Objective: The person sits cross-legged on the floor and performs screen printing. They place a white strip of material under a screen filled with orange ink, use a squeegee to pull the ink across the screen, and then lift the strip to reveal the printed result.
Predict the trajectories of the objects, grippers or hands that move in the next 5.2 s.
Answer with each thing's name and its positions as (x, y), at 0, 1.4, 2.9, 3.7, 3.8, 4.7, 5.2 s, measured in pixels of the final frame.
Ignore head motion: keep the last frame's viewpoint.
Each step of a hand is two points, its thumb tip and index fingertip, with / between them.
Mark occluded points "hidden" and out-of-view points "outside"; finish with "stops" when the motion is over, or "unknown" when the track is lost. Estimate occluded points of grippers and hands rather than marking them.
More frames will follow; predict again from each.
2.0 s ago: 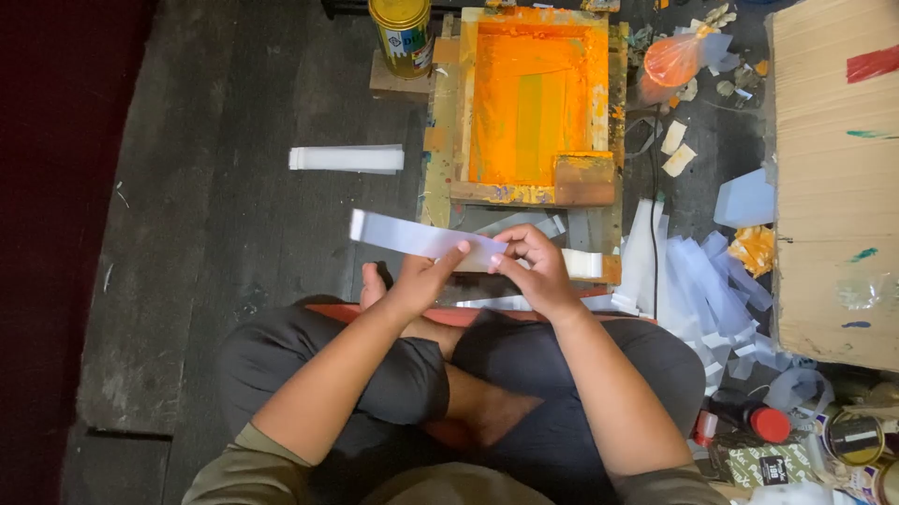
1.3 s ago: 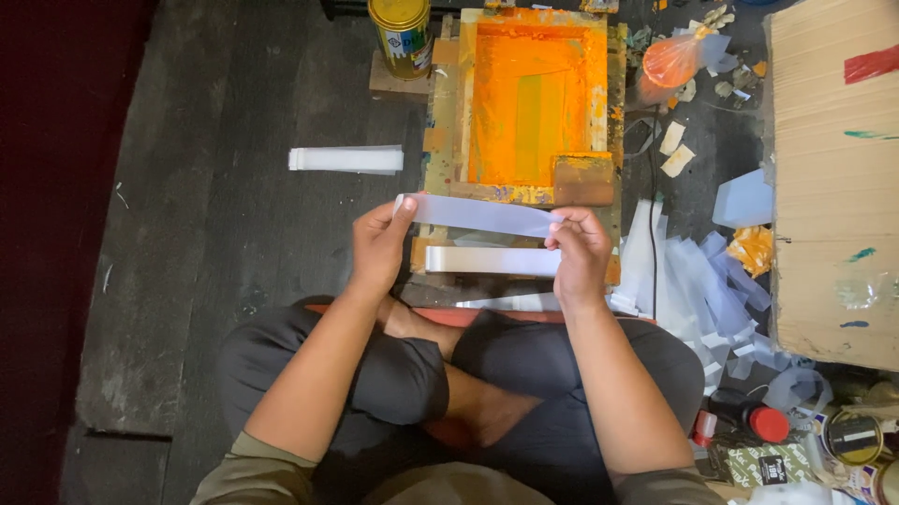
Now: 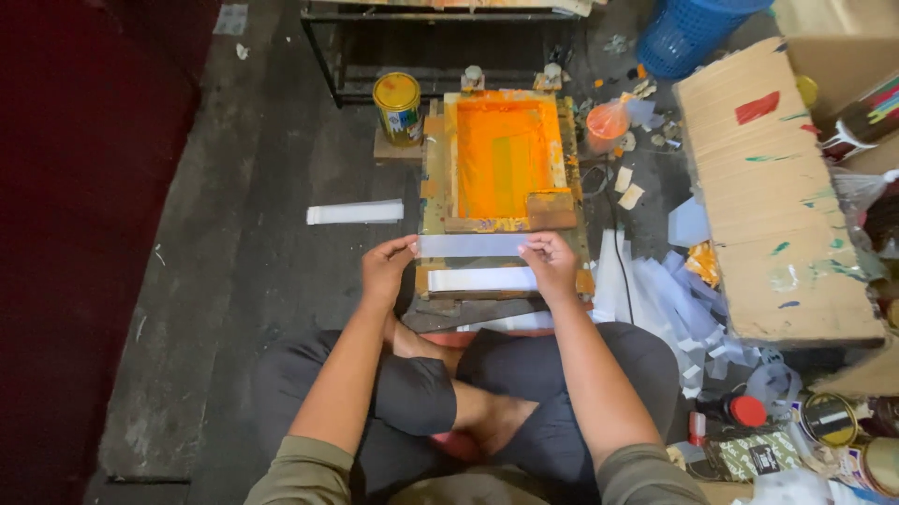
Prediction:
translucent white plastic strip: (472, 245) (480, 274) (482, 270) (472, 238) (468, 245) (478, 254) (528, 256)
left hand: (416, 250)/(414, 237) (421, 276)/(418, 262) (424, 272)/(419, 259) (426, 246)/(431, 221) (460, 254)/(456, 229) (425, 260)/(417, 249) (522, 316)/(518, 296)
right hand: (517, 248)/(527, 238) (511, 279)/(504, 258) (506, 263)/(504, 252) (537, 244)/(532, 231) (532, 249)/(526, 235) (541, 254)/(536, 249) (548, 191)/(540, 185)

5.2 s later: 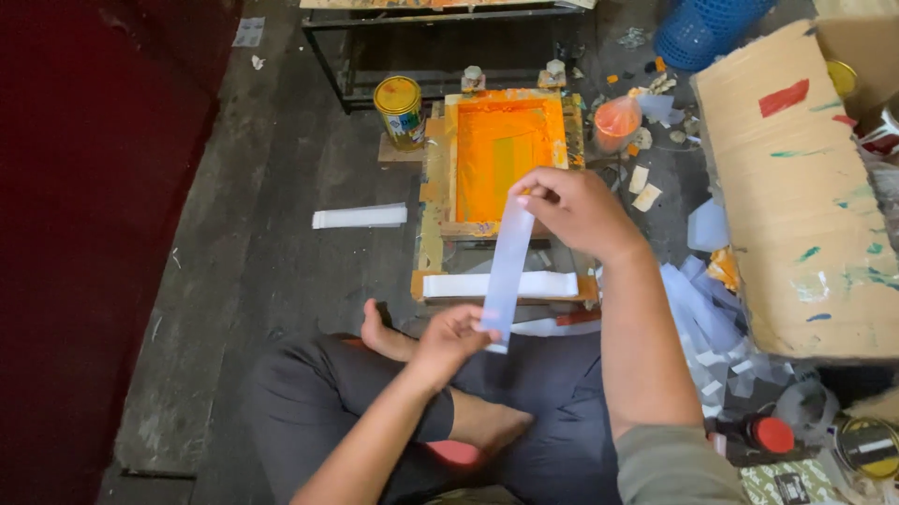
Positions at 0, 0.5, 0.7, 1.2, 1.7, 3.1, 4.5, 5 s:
translucent white plastic strip: (507, 272) (482, 296) (488, 290) (484, 284) (491, 217) (497, 212) hidden hidden
wooden printing screen with orange ink: (504, 161) (500, 158) (501, 160) (503, 131) (503, 125) (502, 127) (496, 164) (496, 164)
small wooden squeegee: hidden hidden hidden (555, 151) (556, 141) (555, 146) (520, 173) (499, 199)
left hand: (503, 336)/(501, 314) (481, 335)/(487, 322) (483, 334)/(490, 317) (481, 314)/(483, 297) (499, 251)/(488, 232) (521, 265)/(500, 243) (473, 193)/(452, 173) (468, 204)/(444, 179)
right hand: (525, 203)/(517, 196) (520, 248)/(513, 181) (520, 246)/(501, 183) (514, 187)/(522, 170) (516, 172)/(521, 151) (515, 176)/(520, 158) (519, 184)/(511, 171) (498, 208)/(485, 186)

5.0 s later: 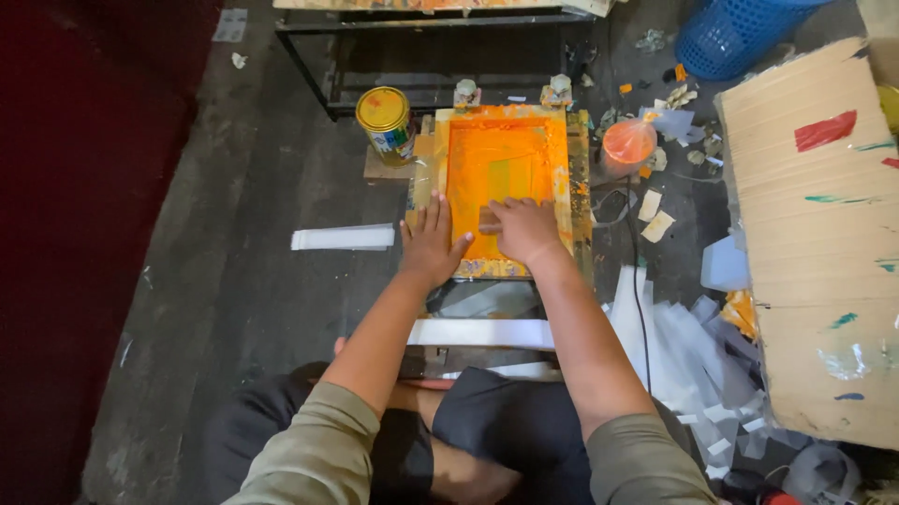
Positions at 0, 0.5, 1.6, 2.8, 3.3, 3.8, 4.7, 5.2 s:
small wooden squeegee: (506, 219) (507, 239) (505, 214) (509, 193) (509, 222) (503, 242) (505, 197) (499, 240)
left hand: (469, 231)/(444, 199) (472, 272)/(443, 234) (471, 229)/(444, 200) (467, 222)/(444, 192) (466, 255)/(442, 220) (470, 278)/(443, 242) (464, 217)/(443, 185) (468, 282)/(444, 246)
right hand: (504, 232)/(490, 205) (513, 247)/(504, 241) (509, 225)/(496, 202) (514, 205)/(500, 182) (511, 240)/(498, 214) (510, 251)/(503, 245) (507, 212)/(496, 187) (505, 249)/(499, 243)

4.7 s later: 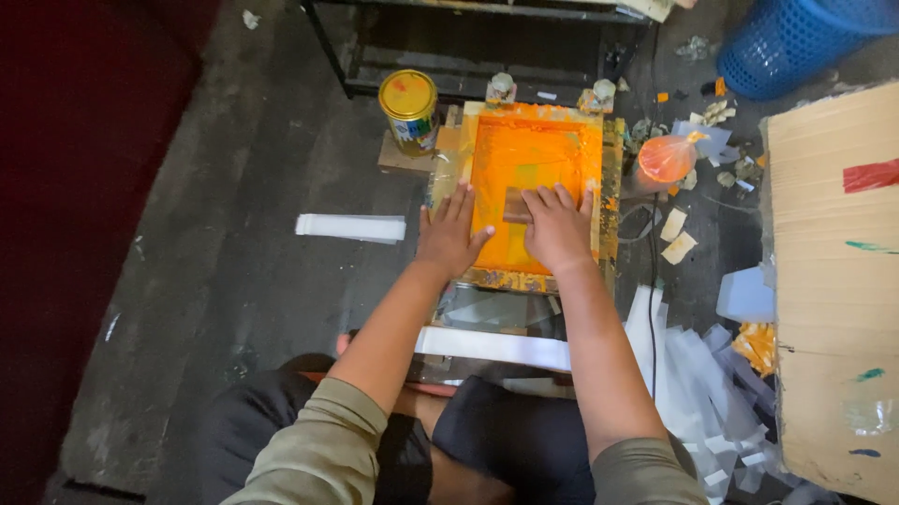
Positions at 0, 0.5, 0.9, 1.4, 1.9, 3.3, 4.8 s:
small wooden squeegee: (532, 208) (524, 257) (529, 213) (532, 182) (531, 232) (588, 258) (570, 264)
left hand: (490, 225)/(470, 189) (489, 296)/(466, 254) (484, 280)/(466, 241) (491, 223)/(473, 184) (489, 268)/(475, 224) (399, 339)/(400, 308) (434, 310)/(435, 286)
right hand: (534, 223)/(524, 196) (530, 264)/(523, 256) (533, 225)/(524, 207) (536, 203)/(525, 169) (537, 244)/(520, 224) (593, 268)/(571, 242) (544, 284)/(538, 247)

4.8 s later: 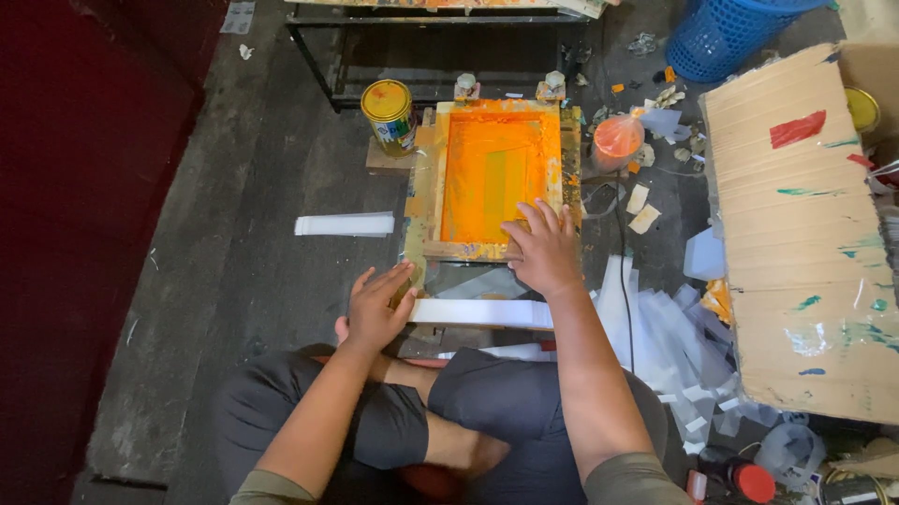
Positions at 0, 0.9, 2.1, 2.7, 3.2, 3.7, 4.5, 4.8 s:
translucent white plastic strip: hidden (493, 241) (417, 303) (456, 310) (461, 299) (436, 271) (412, 257) (370, 271)
wooden printing screen with orange ink: (494, 177) (503, 157) (496, 180) (478, 171) stops
small wooden squeegee: (531, 238) (547, 201) (536, 240) (514, 232) stops
left hand: (414, 290)/(413, 267) (490, 270)/(493, 240) (358, 279)/(368, 279) (396, 285)/(406, 290) (406, 302)/(409, 300) (381, 275)/(387, 274) (355, 264)/(360, 268) (361, 272)/(378, 295)
right hand: (512, 261)/(503, 228) (517, 223)/(528, 197) (517, 268)/(511, 231) (407, 301)/(405, 281) (407, 292)/(399, 283) (448, 268)/(440, 257) (475, 249)/(469, 238) (444, 265)/(437, 253)

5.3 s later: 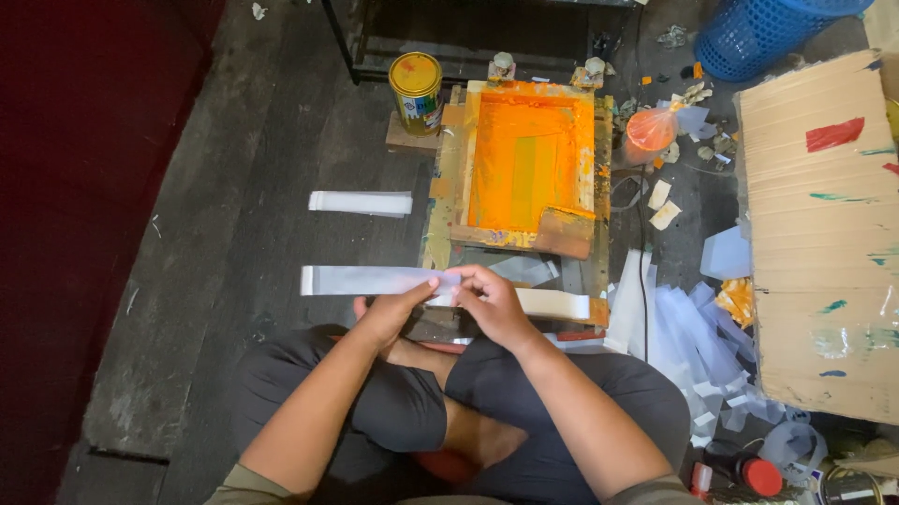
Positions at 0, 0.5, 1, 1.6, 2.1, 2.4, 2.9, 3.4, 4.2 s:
translucent white plastic strip: (382, 282) (434, 260) (461, 243) (460, 241) (459, 247) (463, 251) (465, 247) (469, 246) (476, 253)
left hand: (431, 288)/(422, 285) (418, 269)/(434, 271) (404, 258)/(409, 255) (394, 255)/(396, 250) (386, 261)/(395, 249) (381, 256)/(397, 248) (407, 269)/(397, 242) (410, 269)/(402, 242) (406, 264)/(407, 258)
right hand: (453, 293)/(444, 275) (505, 258)/(498, 246) (528, 245)/(524, 234) (528, 247)/(525, 236) (527, 245)/(521, 236) (528, 248)/(524, 236) (535, 244)/(528, 231) (517, 248)/(529, 221) (520, 248)/(524, 232)

